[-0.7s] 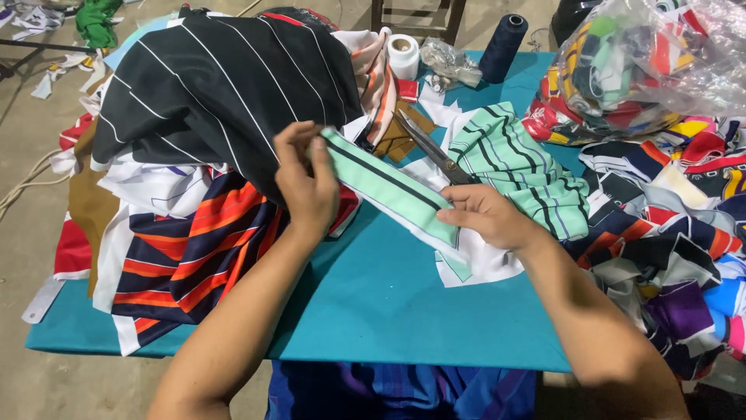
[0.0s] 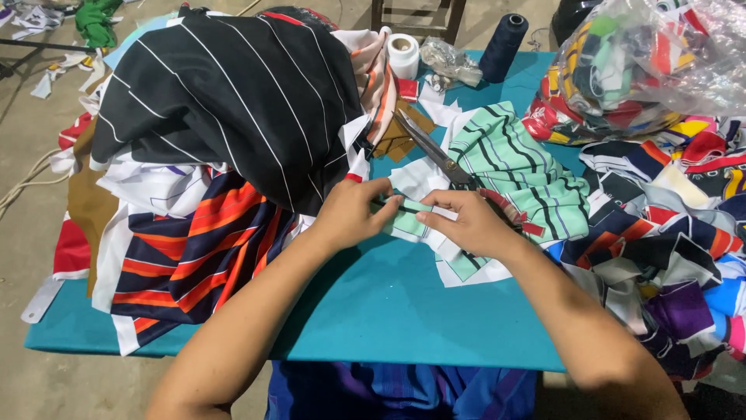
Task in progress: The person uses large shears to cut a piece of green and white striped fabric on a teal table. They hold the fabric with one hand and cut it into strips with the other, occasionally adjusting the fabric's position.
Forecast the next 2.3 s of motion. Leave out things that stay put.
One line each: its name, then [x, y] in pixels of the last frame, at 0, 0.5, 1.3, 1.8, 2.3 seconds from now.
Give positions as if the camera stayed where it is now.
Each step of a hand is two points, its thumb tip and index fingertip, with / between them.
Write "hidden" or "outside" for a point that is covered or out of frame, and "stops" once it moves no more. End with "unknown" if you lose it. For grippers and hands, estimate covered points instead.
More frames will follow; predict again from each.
mint green striped fabric strip: [407, 218] [405, 228] [410, 241] [396, 243] [383, 246]
left hand: [399, 198]/[389, 204] [410, 234]/[424, 207] [434, 250]/[425, 240] [435, 249]/[419, 245] [413, 218]/[406, 219]
right hand: [421, 214]/[415, 212] [422, 220]/[415, 214] [433, 191]/[450, 170] [373, 199]/[368, 163] [359, 233]/[360, 167]

